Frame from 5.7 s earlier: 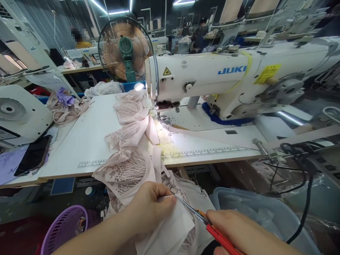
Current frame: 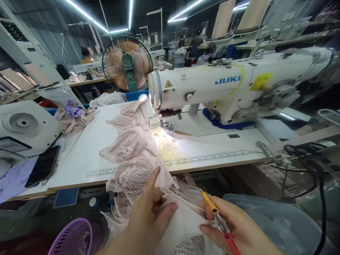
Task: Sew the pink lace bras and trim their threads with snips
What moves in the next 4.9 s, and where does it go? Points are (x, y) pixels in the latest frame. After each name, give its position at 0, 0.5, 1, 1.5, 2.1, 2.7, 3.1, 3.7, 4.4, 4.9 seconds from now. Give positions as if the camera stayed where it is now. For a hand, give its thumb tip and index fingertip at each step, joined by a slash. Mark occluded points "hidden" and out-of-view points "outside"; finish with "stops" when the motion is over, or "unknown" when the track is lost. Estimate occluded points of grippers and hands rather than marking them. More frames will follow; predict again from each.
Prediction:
red and orange scissors: (221, 224) (225, 223) (222, 236) (226, 240) (222, 240) (218, 237) (218, 238) (217, 237) (273, 213) (238, 183)
pink lace bra: (183, 230) (180, 231) (192, 250) (183, 244) (181, 244) (179, 243) (179, 242) (179, 242) (185, 234) (177, 229)
left hand: (169, 202)/(164, 173) (174, 197)/(167, 204) (195, 231)/(206, 224) (192, 214)/(187, 223) (188, 215)/(180, 224) (185, 211)/(175, 220) (185, 213)/(175, 221) (187, 213)/(178, 222) (153, 252)/(157, 210) unknown
right hand: (200, 222)/(208, 226) (201, 208)/(207, 218) (207, 228)/(209, 234) (205, 228)/(211, 235) outside outside outside (211, 248)/(230, 251) (220, 216)/(228, 222) unknown

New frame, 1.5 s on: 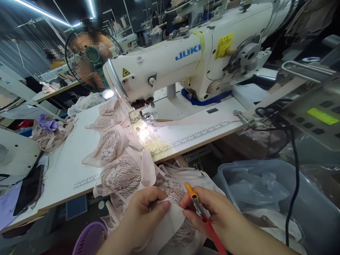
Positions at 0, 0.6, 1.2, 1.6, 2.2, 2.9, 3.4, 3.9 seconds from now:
red and orange scissors: (203, 217) (203, 217) (201, 214) (197, 216) (199, 215) (224, 189) (206, 162) (198, 150)
pink lace bra: (173, 228) (171, 229) (169, 228) (169, 228) (169, 228) (171, 220) (165, 216) (161, 213)
left hand: (170, 202)/(168, 211) (167, 203)/(163, 214) (165, 200)/(158, 211) (164, 202)/(157, 212) (165, 203)/(159, 212) (145, 245)/(138, 207) unknown
right hand: (184, 211)/(191, 216) (211, 235)/(212, 231) (202, 230)/(216, 231) (205, 238)/(213, 234) (194, 227)/(210, 225) (182, 203)/(191, 206) unknown

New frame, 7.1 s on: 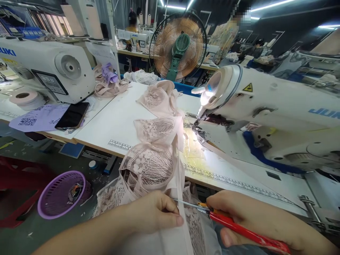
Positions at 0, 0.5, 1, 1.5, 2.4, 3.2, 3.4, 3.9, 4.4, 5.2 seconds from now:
red and orange scissors: (223, 220) (236, 237) outside outside outside outside outside outside outside hidden
pink lace bra: (170, 241) (173, 229) (175, 225) (193, 239) (185, 240) (186, 239) (187, 239) (187, 238) (186, 235) (184, 231)
left hand: (190, 226)/(171, 229) (192, 214)/(208, 233) (183, 210)/(189, 181) (234, 232)/(233, 232) (257, 242)/(230, 232) (257, 242)/(233, 234) (258, 242)/(231, 233) (256, 246)/(231, 238) (250, 241)/(238, 243) unknown
right hand: (214, 241)/(232, 222) outside/(212, 235) unknown

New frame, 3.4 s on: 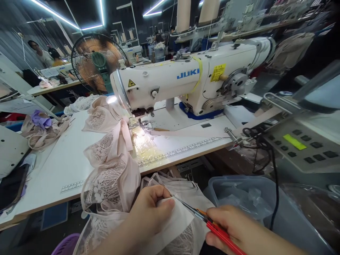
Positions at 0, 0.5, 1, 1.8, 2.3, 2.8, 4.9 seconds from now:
red and orange scissors: (208, 222) (207, 224) (220, 214) hidden hidden (125, 154) (180, 209)
pink lace bra: (174, 228) (174, 227) (171, 225) (165, 225) (160, 224) (144, 204) hidden
pink lace bra: (112, 176) (112, 176) (112, 176) (112, 176) (112, 176) (115, 174) (156, 250)
right hand: (202, 236)/(221, 237) (207, 242)/(214, 244) (199, 227)/(206, 221) unknown

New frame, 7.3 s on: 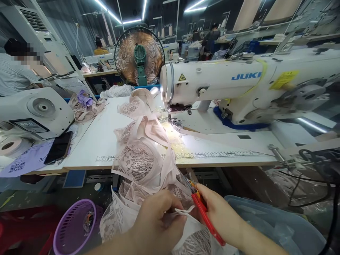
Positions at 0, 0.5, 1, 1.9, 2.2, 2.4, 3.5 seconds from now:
red and orange scissors: (211, 209) (217, 218) (251, 221) (233, 208) (223, 214) (224, 211) hidden
pink lace bra: (189, 234) (182, 223) (194, 221) (188, 213) (199, 230) (192, 225) (186, 218)
left hand: (177, 214)/(181, 218) (172, 197)/(170, 198) (190, 193)/(181, 196) (172, 180)/(173, 176) (200, 209)/(205, 210) (197, 200)/(197, 208) (190, 196)/(184, 199)

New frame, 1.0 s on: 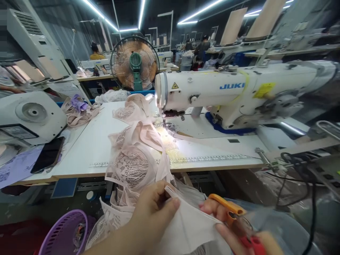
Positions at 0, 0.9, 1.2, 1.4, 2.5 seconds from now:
red and orange scissors: (242, 225) (225, 213) (216, 220) (217, 216) hidden
pink lace bra: (189, 228) (182, 220) (193, 237) (186, 233) (181, 225)
left hand: (184, 199)/(175, 202) (167, 187)/(167, 182) (194, 215)/(199, 216) (191, 206)/(191, 215) (185, 202)/(179, 206)
right hand: (214, 219)/(215, 225) (202, 206)/(202, 215) (197, 212)/(202, 223) (196, 219)/(198, 216) unknown

